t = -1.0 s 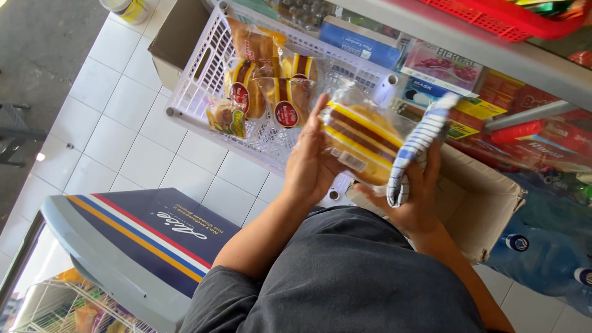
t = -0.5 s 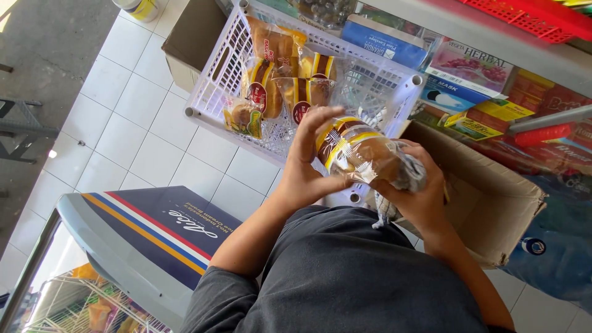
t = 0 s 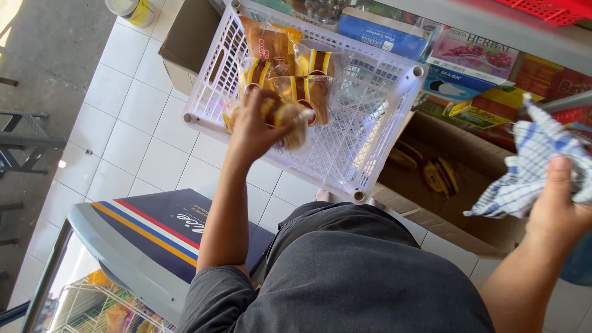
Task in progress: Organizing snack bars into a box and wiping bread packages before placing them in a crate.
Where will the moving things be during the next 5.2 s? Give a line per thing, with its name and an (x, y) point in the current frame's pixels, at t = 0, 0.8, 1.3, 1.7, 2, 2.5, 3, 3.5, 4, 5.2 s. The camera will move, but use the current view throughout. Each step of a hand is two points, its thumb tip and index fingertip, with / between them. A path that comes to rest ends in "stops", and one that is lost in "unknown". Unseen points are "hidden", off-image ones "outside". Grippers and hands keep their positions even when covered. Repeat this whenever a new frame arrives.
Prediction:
blue and white checked cloth: (536, 166) (498, 211) (433, 201) (427, 196) (469, 202) (557, 237) (505, 168) (572, 207) (492, 151) (589, 222)
yellow-striped wrapped bread: (282, 120) (284, 133) stops
yellow-striped wrapped bread: (440, 176) (440, 176) (422, 173) (418, 171) (450, 171) (497, 198) (448, 193) (507, 164) (431, 196) (364, 104)
left hand: (290, 126)/(274, 97) (301, 128)/(275, 84) (328, 172)/(314, 136) (389, 180)/(388, 153) (419, 191)/(422, 165) (492, 193)/(499, 170) (435, 174)/(443, 163) (456, 178)/(447, 130) (419, 206)/(437, 156) (367, 101)/(374, 83)
right hand: (554, 164)/(560, 160) (493, 192)/(502, 195) (444, 183)/(441, 183) (436, 177)/(435, 176) (465, 180)/(471, 174) (555, 210)/(564, 193) (478, 184)/(509, 163) (519, 228)/(546, 194) (461, 187)/(486, 146) (587, 219)/outside

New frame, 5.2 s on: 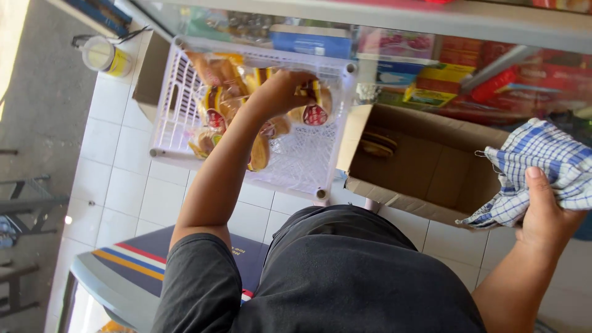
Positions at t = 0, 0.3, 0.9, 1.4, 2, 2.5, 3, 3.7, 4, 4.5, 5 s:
blue and white checked cloth: (536, 171) (567, 185) (395, 188) (413, 163) (443, 182) (264, 169) (338, 112) (242, 157) (280, 147) (462, 130) (453, 138)
yellow-striped wrapped bread: (377, 144) (377, 144) (377, 144) (404, 143) (357, 159) (255, 129) (295, 141) (234, 117) (236, 148) (280, 130) (310, 149)
left hand: (312, 100)/(314, 82) (312, 93)/(316, 76) (295, 154)/(291, 140) (302, 175)/(293, 157) (355, 191)/(344, 125) (260, 164)/(261, 127) (256, 159)/(244, 119) (228, 160)/(255, 128) (199, 160)/(233, 125) (287, 132)/(264, 102) (329, 139)/(291, 112)
right hand: (534, 169)/(560, 157) (553, 188)/(579, 175) (383, 169)/(387, 172) (411, 143)/(410, 146) (474, 164)/(456, 156) (270, 201)/(246, 179) (308, 139)/(316, 110) (249, 183)/(236, 154) (270, 181)/(272, 150) (463, 146)/(483, 128) (466, 147)/(479, 125)

